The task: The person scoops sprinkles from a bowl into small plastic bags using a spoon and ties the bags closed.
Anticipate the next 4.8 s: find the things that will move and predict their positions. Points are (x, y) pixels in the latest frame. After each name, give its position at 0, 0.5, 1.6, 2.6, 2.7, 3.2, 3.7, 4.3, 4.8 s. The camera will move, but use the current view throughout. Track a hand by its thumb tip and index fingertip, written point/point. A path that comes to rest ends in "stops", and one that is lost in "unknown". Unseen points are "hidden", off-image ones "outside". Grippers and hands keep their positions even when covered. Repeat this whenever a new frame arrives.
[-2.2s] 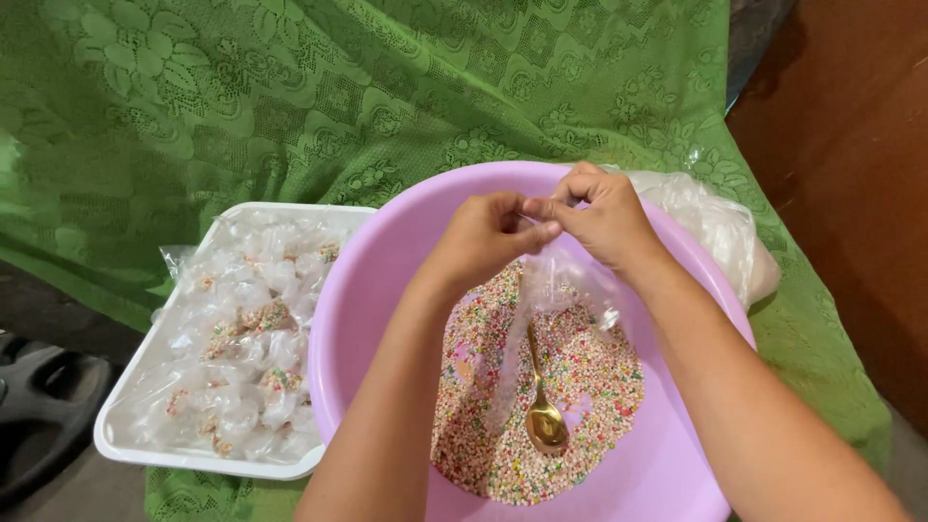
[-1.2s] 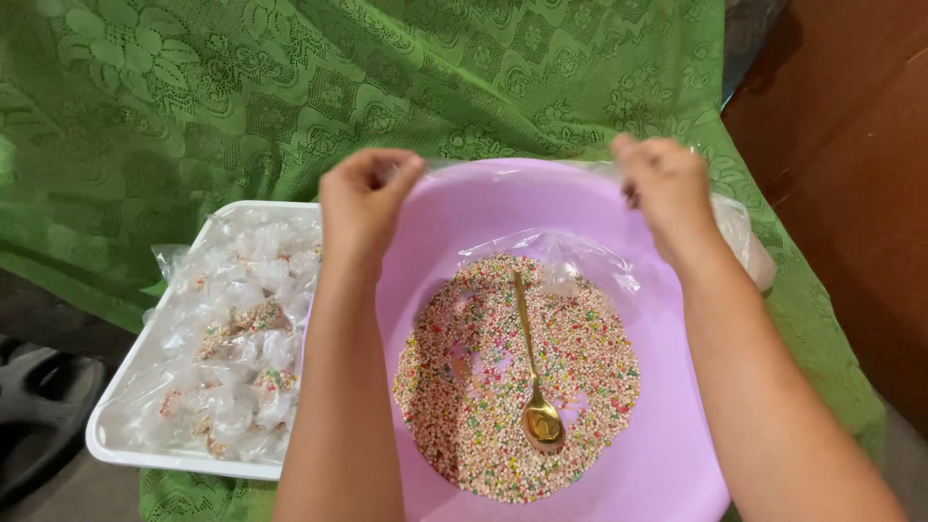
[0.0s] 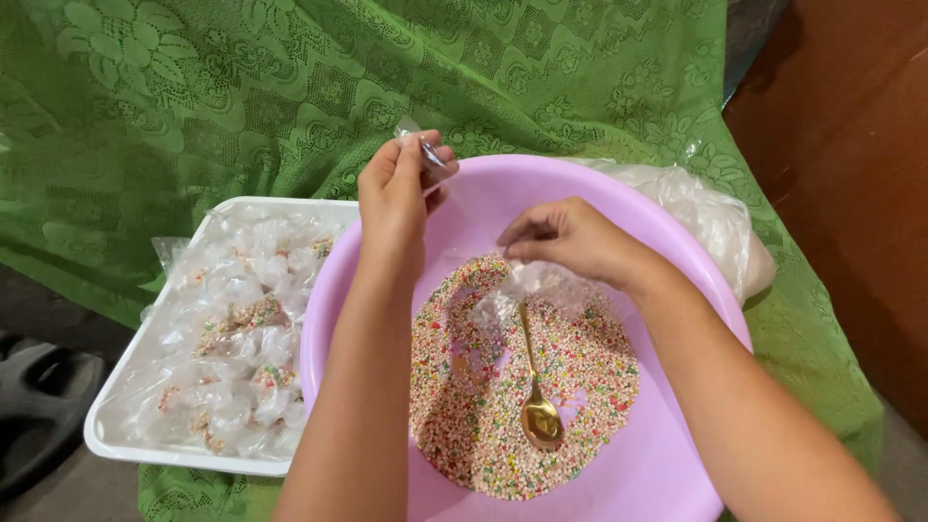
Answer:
gold long-handled spoon: (532, 373) (532, 373) (546, 375) (506, 346) (500, 367) (573, 212) (606, 158) (603, 178) (473, 341)
small clear plastic bag: (464, 218) (475, 205) (478, 203) (478, 202) (474, 205) (464, 227) (484, 236) (456, 195) (449, 196)
left hand: (411, 141)/(436, 137) (383, 149)/(376, 94) (488, 178)/(484, 173) (491, 197)/(488, 196) (483, 193)/(489, 201) (458, 180)/(469, 225) (484, 193)/(492, 237) (437, 145)/(462, 195) (432, 142)/(458, 191)
right hand: (505, 254)/(496, 242) (540, 212)/(544, 207) (506, 308)/(522, 282) (515, 240)/(506, 249) (487, 270)/(486, 289) (661, 111)/(631, 140) (744, 90)/(705, 118) (733, 92)/(702, 116) (489, 240)/(479, 259)

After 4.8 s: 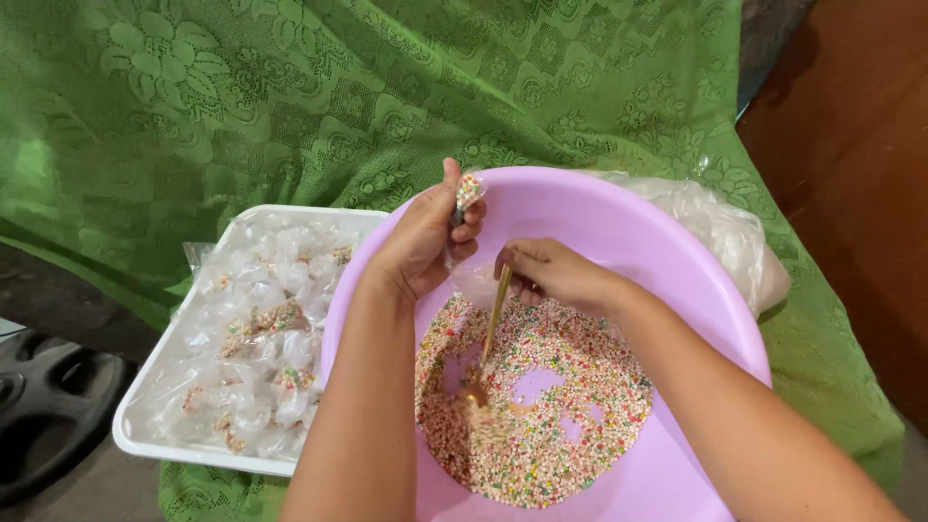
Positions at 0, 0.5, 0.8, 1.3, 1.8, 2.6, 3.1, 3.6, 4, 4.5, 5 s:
gold long-handled spoon: (487, 348) (569, 240) (613, 188) (627, 173) (613, 171) (587, 167) (569, 273) (499, 369) (542, 270) (633, 177) (635, 161)
small clear plastic bag: (467, 206) (478, 243) (491, 245) (496, 241) (510, 198) (530, 209) (472, 174) (467, 206) (482, 208) (490, 236) (502, 232)
left hand: (451, 154)/(475, 202) (455, 181)/(493, 236) (474, 195)/(501, 241) (478, 191)/(506, 239) (474, 157)/(524, 196) (556, 212)/(562, 191) (457, 145)/(481, 148) (472, 156)/(476, 170) (480, 176)/(484, 211) (488, 196)/(476, 243) (495, 199)/(495, 238)
right hand: (503, 249)/(493, 268) (648, 142)/(628, 164) (748, 110)/(709, 138) (787, 108)/(739, 127) (522, 194)/(527, 181) (541, 161)/(552, 163) (583, 147)/(547, 181) (500, 286)/(498, 308) (589, 172)/(572, 201) (750, 107)/(706, 139) (749, 98)/(700, 131)

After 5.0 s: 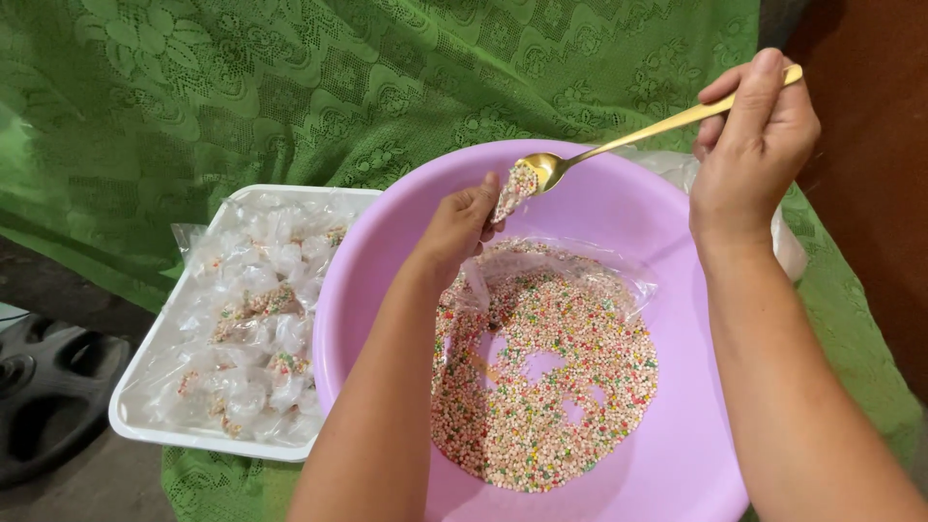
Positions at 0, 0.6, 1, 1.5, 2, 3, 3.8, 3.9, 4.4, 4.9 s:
gold long-handled spoon: (645, 132) (633, 173) (577, 174) (662, 212) (607, 250) (609, 230) (616, 232) (615, 231) (624, 268) (585, 237)
small clear plastic bag: (503, 210) (485, 189) (536, 158) (564, 179) (537, 207) (536, 169) (292, 239) (269, 246) stops
left hand: (496, 176)/(496, 216) (490, 133)/(500, 161) (530, 120)/(551, 114) (506, 221)/(503, 224) (531, 196)/(535, 187) (552, 197)/(551, 196) (348, 204)/(336, 181) (469, 233)/(459, 224) (510, 196)/(501, 182) (507, 158)/(493, 139)
right hand: (774, 58)/(717, 97) (744, 68)/(689, 112) (525, 177)/(554, 191) (609, 118)/(619, 132) (546, 170)/(554, 169) (547, 168)/(540, 170) (565, 125)/(554, 139) (562, 121)/(551, 134) (526, 209)/(520, 211) (521, 170)/(519, 167)

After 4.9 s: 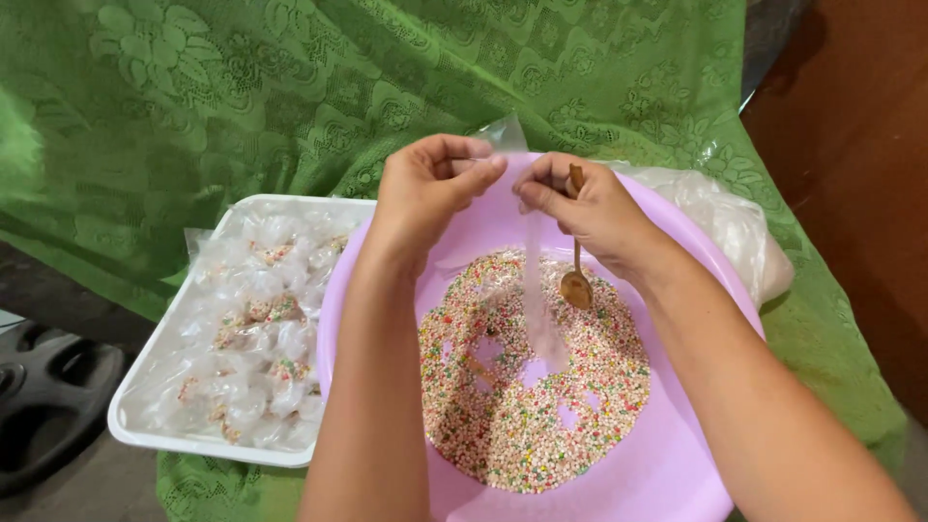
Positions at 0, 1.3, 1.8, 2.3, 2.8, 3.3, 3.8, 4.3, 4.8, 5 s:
gold long-handled spoon: (577, 246) (501, 334) (621, 177) (629, 155) (583, 151) (537, 305) (543, 279) (634, 157) (614, 146) (632, 132)
small clear plastic bag: (532, 254) (479, 221) (485, 227) (474, 243) (478, 238) (458, 208) (466, 227) (476, 248) (482, 251) (482, 237)
left hand: (502, 170)/(489, 152) (478, 157)/(483, 190) (468, 178)/(457, 231) (476, 180)/(461, 230) (451, 162)/(487, 209) (430, 119)/(469, 161) (454, 138)/(478, 180) (474, 168)/(464, 222) (478, 168)/(503, 219) (465, 152)/(482, 201)
right hand: (515, 182)/(514, 179) (517, 232)/(522, 259) (707, 104)/(680, 135) (729, 94)/(696, 123) (670, 102)/(643, 125) (532, 233)/(535, 261) (562, 188)/(556, 207) (737, 96)/(705, 125) (710, 86)/(668, 122) (749, 103)/(694, 116)

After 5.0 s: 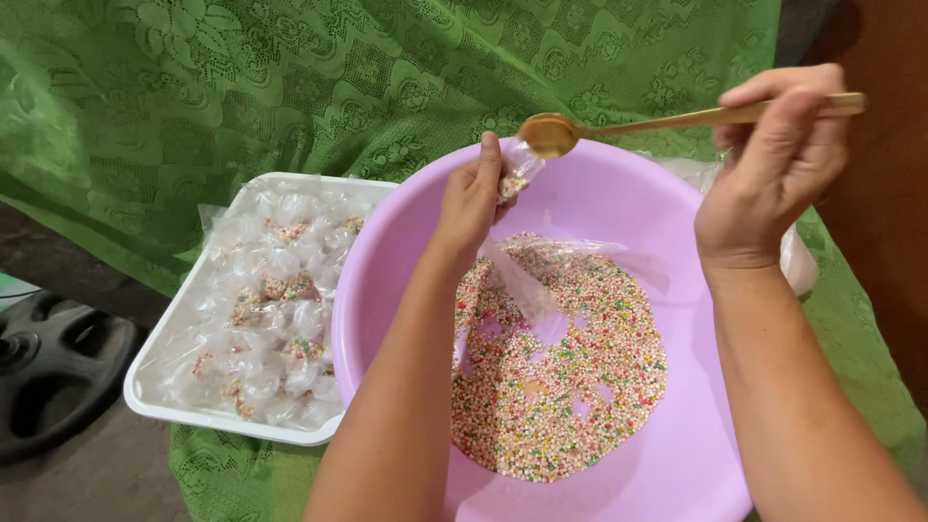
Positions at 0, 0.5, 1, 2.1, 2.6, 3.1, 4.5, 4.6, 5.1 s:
gold long-handled spoon: (674, 120) (636, 253) (713, 188) (635, 177) (608, 259) (531, 345) (677, 119) (696, 103) (651, 188)
small clear plastic bag: (505, 225) (562, 171) (611, 136) (571, 226) (481, 177) (483, 199) (520, 184) (517, 179) (526, 191)
left hand: (493, 137)/(506, 188) (557, 133)/(561, 165) (548, 175)/(547, 171) (592, 193)/(600, 172) (476, 102)/(501, 102) (500, 115)/(509, 150) (510, 130)/(525, 176) (509, 121)/(523, 161) (530, 97)/(566, 107)
right hand: (807, 92)/(740, 105) (581, 131)/(595, 138) (754, 65)/(736, 87) (596, 122)/(586, 130) (584, 185)/(579, 217) (522, 287)/(534, 317) (779, 83)/(733, 96) (833, 80)/(776, 87) (675, 117)/(633, 122)

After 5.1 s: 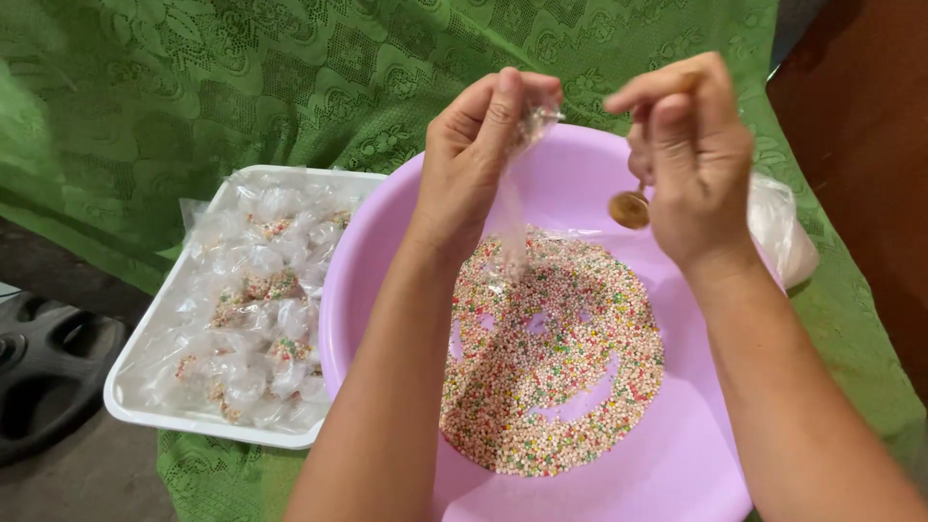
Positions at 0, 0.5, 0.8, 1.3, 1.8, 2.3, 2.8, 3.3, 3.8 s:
gold long-handled spoon: (645, 177) (651, 136) (717, 113) (619, 266) (577, 315) stops
small clear plastic bag: (515, 181) (557, 207) (596, 194) (539, 233) (548, 205) (542, 185) (537, 142) (566, 156) (572, 142)
left hand: (516, 80)/(555, 92) (576, 136)/(608, 125) (608, 206)/(618, 225) (507, 222)/(499, 233) (507, 244)/(497, 236) (533, 140)/(536, 157) (524, 145)/(518, 126) (553, 156)/(546, 149) (550, 151)/(551, 153)
right hand: (671, 100)/(627, 106) (578, 120)/(593, 125) (645, 77)/(654, 104) (559, 196)/(559, 206) (585, 139)/(593, 144) (544, 219)/(540, 232) (539, 166)/(584, 112) (603, 129)/(613, 138) (551, 164)/(564, 154)

